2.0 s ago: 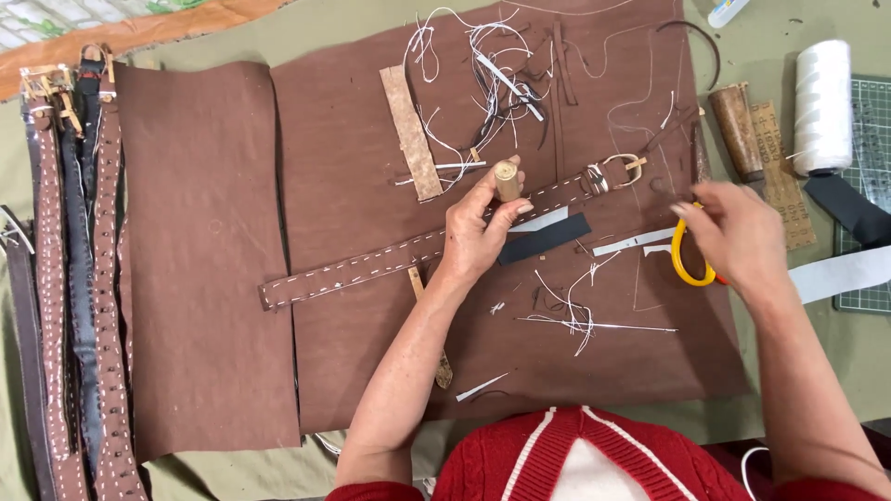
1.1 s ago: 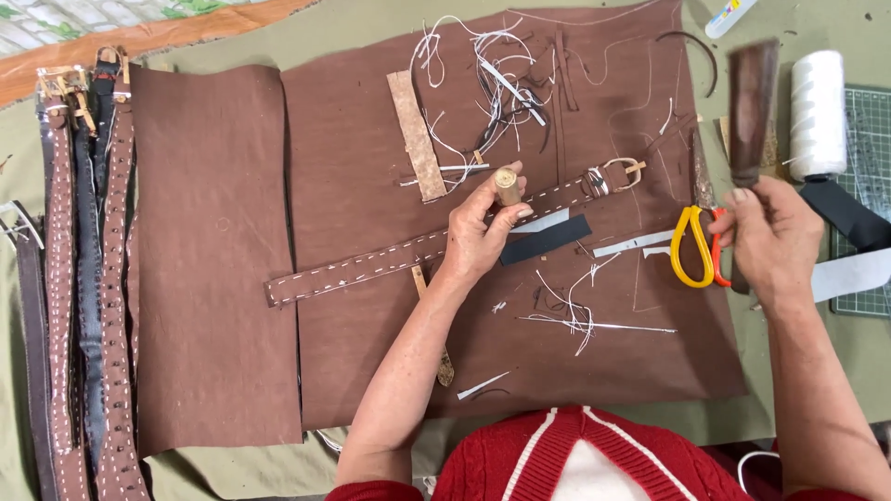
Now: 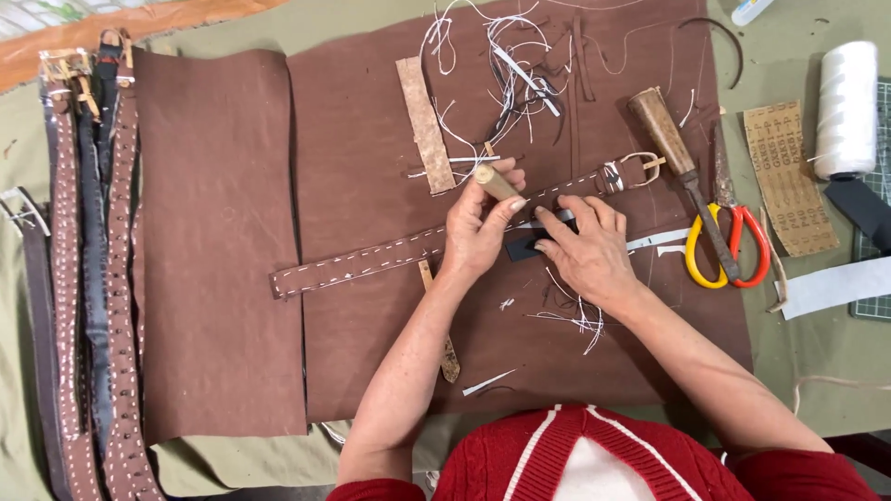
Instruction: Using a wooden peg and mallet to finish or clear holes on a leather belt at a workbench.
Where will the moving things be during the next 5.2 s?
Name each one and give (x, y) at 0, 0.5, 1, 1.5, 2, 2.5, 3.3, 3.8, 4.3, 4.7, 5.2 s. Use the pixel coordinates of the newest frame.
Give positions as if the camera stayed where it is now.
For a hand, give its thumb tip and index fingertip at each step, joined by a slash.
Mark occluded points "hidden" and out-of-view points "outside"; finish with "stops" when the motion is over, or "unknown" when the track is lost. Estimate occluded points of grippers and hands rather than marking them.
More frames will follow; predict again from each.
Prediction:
wooden-handled awl: (498, 186) (490, 185) (497, 188) (532, 182) (532, 180) (539, 188) (539, 185) (536, 179) (533, 179) (532, 189) (575, 202)
wooden-handled metal file (mallet): (688, 177) (688, 177) (688, 177) (693, 179) (777, 127) (623, 185) (618, 180) (654, 153) (705, 182) (699, 194) (699, 194)
left hand: (522, 200)/(510, 162) (512, 197)/(502, 161) (518, 201)/(509, 165) (545, 200)/(539, 166) (544, 198)/(540, 172) (543, 201)/(543, 170) (547, 205)/(540, 184) (544, 201)/(539, 166) (542, 200)/(536, 165) (545, 207)/(535, 176) (508, 212)/(516, 198)
right hand: (539, 242)/(540, 210) (541, 243)/(539, 211) (541, 242)/(540, 211) (687, 206)/(712, 184) (734, 183)/(766, 150) (678, 212)/(649, 189) (658, 229)/(651, 174) (678, 216)/(684, 171) (701, 201)/(713, 180) (561, 232)/(576, 179) (600, 206)/(602, 177)

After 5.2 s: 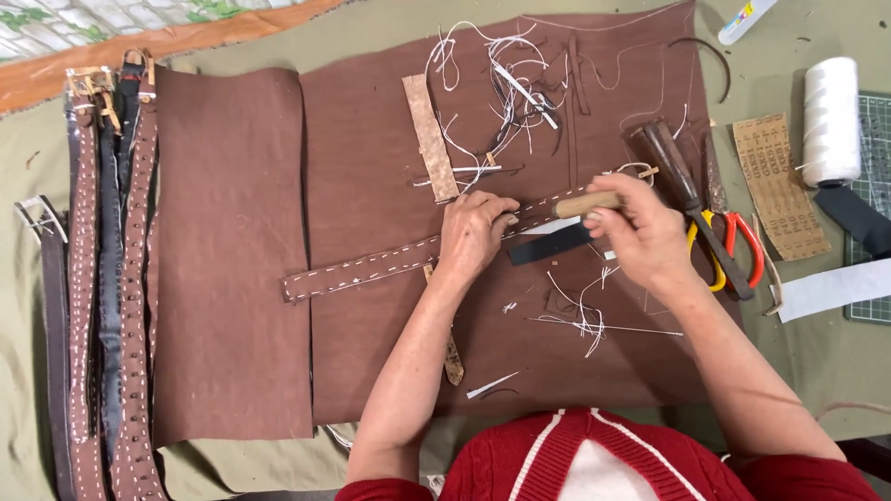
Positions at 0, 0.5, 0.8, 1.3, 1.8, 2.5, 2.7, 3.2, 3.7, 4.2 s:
wooden-handled awl: (574, 207) (572, 227) (575, 230) (570, 234) (581, 234) (597, 231) (637, 213) (650, 208) (624, 226) (636, 221)
short brown stitched leather belt with buckle: (471, 239) (471, 239) (471, 239) (471, 239) (471, 239) (485, 236) (525, 228) stops
left hand: (510, 219)/(517, 206) (513, 220)/(520, 209) (516, 220)/(518, 206) (516, 220)/(519, 209) (521, 220)/(522, 210) (529, 218)/(532, 206) (558, 213)/(563, 200) (572, 212)/(579, 200) stops
right hand: (598, 212)/(599, 184) (580, 240)/(573, 234) (590, 227)/(585, 220) (580, 255)/(568, 253) (585, 246)/(609, 231) (599, 242)/(616, 218) (641, 215)/(659, 193) (637, 213)/(651, 193) (608, 228)/(624, 210) (619, 226)/(641, 205)

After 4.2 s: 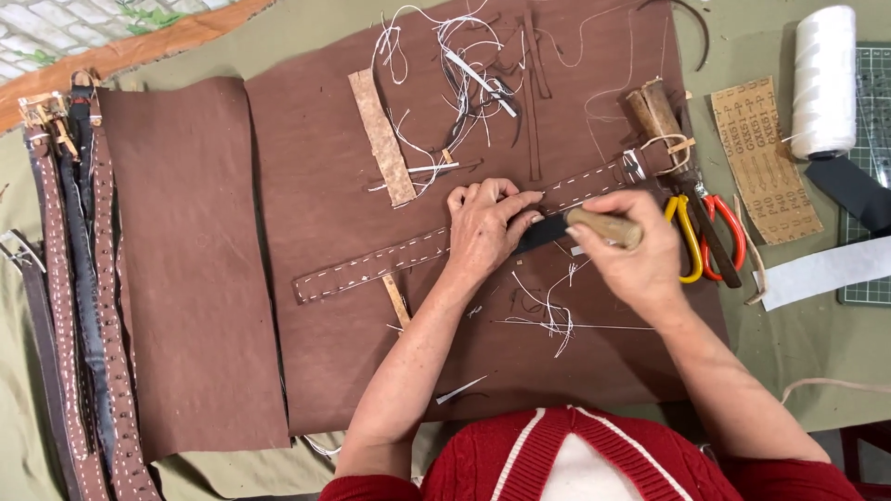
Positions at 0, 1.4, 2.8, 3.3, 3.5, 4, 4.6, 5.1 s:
wooden-handled awl: (589, 223) (629, 202) (592, 199) (560, 180) (539, 183) (513, 180) (520, 184) (522, 190)
wooden-handled metal file (mallet): (686, 181) (686, 181) (686, 181) (686, 181) (686, 181) (686, 172) (778, 148) (683, 191)
left hand: (536, 215)/(538, 197) (507, 228)/(497, 208) (505, 229)/(495, 212) (527, 218)/(508, 178) (543, 207)/(533, 164) (537, 195)/(512, 163) (535, 200)/(522, 171) (536, 206)/(530, 180)
right hand: (572, 228)/(593, 205) (629, 197)/(645, 188) (590, 190)/(607, 183) (529, 188)/(547, 169) (524, 199)/(537, 180) (669, 186)/(698, 156) (769, 157)/(776, 154) (687, 222)/(717, 174)

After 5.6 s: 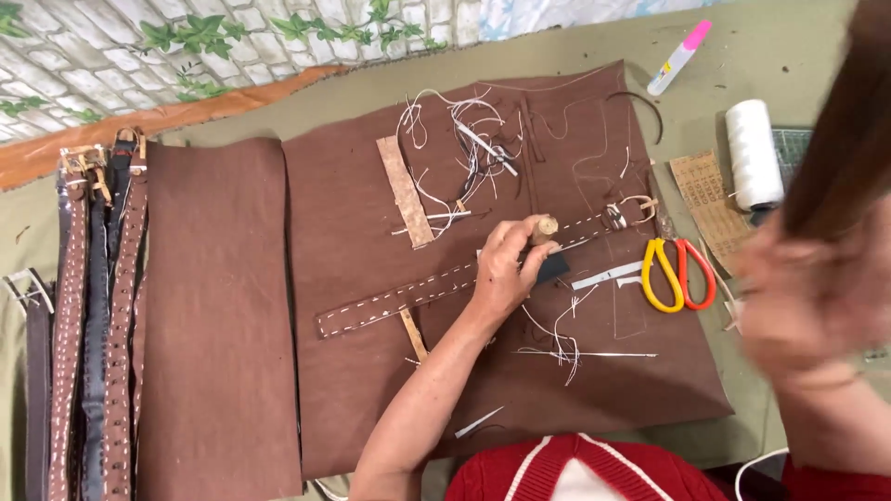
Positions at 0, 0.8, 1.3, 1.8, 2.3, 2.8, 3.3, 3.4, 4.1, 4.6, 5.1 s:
wooden-handled awl: (544, 231) (536, 229) (530, 232) (537, 249) (569, 233) (575, 242) (571, 245) (574, 246) (572, 240) (574, 249) (580, 258)
wooden-handled metal file (mallet): (821, 202) (661, 278) (636, 318) (620, 308) stops
left hand: (554, 244)/(549, 224) (547, 242)/(536, 217) (544, 245)/(531, 218) (538, 261)/(527, 241) (515, 264)/(517, 258) (510, 263)/(520, 256) stops
right hand: (734, 239)/(776, 189) (648, 294)/(663, 257) (638, 330)/(633, 299) (559, 250)/(532, 234) (566, 235)/(580, 220) (597, 230)/(601, 218) (588, 233)/(593, 221) (595, 233)/(598, 219) (585, 243)/(596, 211) (570, 248)/(577, 232) (567, 254)/(581, 242)

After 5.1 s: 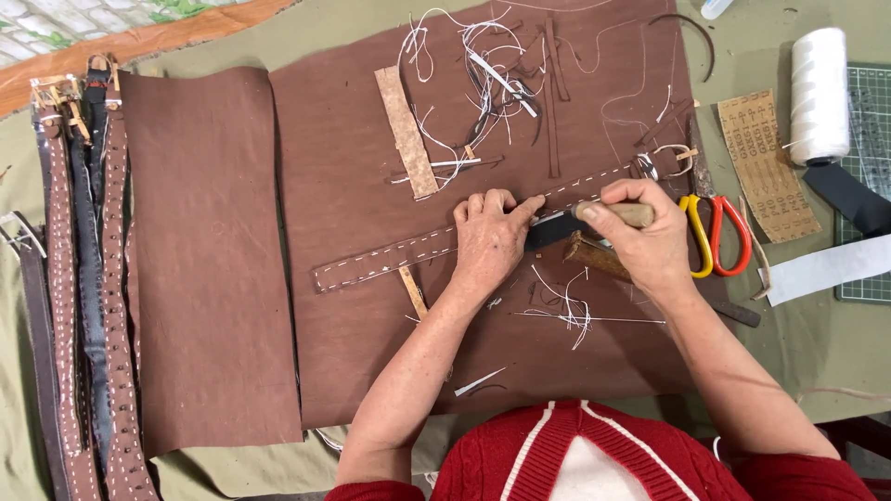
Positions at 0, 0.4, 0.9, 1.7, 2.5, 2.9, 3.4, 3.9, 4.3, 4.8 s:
wooden-handled awl: (601, 213) (583, 267) (643, 222) (595, 216) (589, 215) (585, 214) (553, 174) (548, 188) (523, 184) (490, 175)
wooden-handled metal file (mallet): (625, 269) (625, 269) (625, 269) (625, 269) (625, 269) (625, 269) (625, 269) (625, 269) (625, 269) (662, 281)
left hand: (526, 219)/(538, 203) (526, 219)/(538, 203) (511, 224)/(506, 195) (487, 228)/(487, 210) (487, 228)/(487, 211) (487, 228)/(488, 210) (524, 215)/(506, 157) (534, 212)/(519, 158) (533, 208)/(520, 170) (514, 195)/(500, 169)
right hand: (586, 208)/(603, 195) (568, 268)/(560, 269) (652, 212)/(654, 213) (603, 195)/(610, 199) (598, 198)/(604, 200) (585, 196)/(595, 197) (518, 182)/(535, 175) (518, 186)/(534, 184) (557, 232)/(575, 197) (597, 276)/(609, 243)

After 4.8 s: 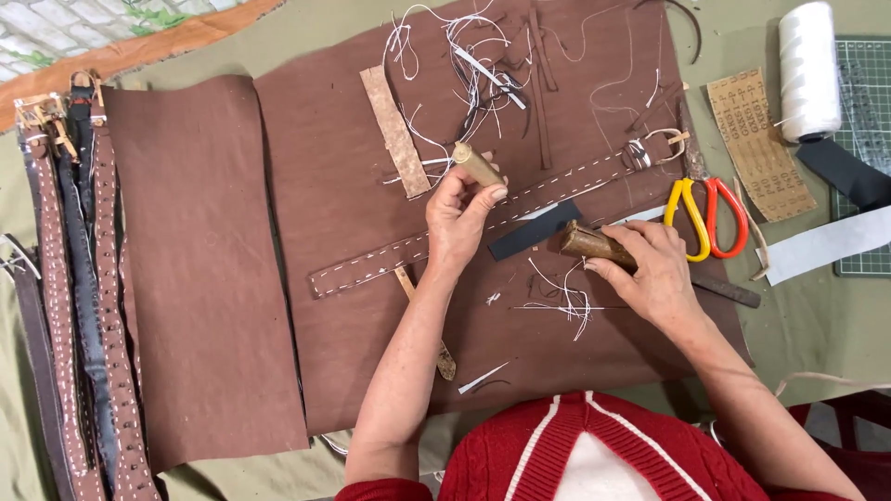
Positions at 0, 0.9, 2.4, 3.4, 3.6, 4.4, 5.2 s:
wooden-handled awl: (480, 168) (500, 176) (519, 180) (522, 192) (528, 196) (554, 216) (569, 207)
wooden-handled metal file (mallet): (657, 264) (658, 264) (745, 69) (715, 219) stops
short brown stitched leather belt with buckle: (500, 213) (500, 213) (500, 213) (500, 213) (485, 224) stops
left hand: (505, 187)/(490, 162) (519, 196)/(506, 161) (528, 201)/(520, 191) (534, 206)/(520, 181) (523, 210)/(515, 190) (506, 221)/(511, 201) (507, 220)/(511, 199)
right hand: (594, 264)/(605, 230) (595, 265)/(609, 231) (693, 138)/(739, 33) (571, 208)/(571, 164) (511, 212)/(501, 182) (566, 230)/(560, 226) (578, 214)/(578, 197)

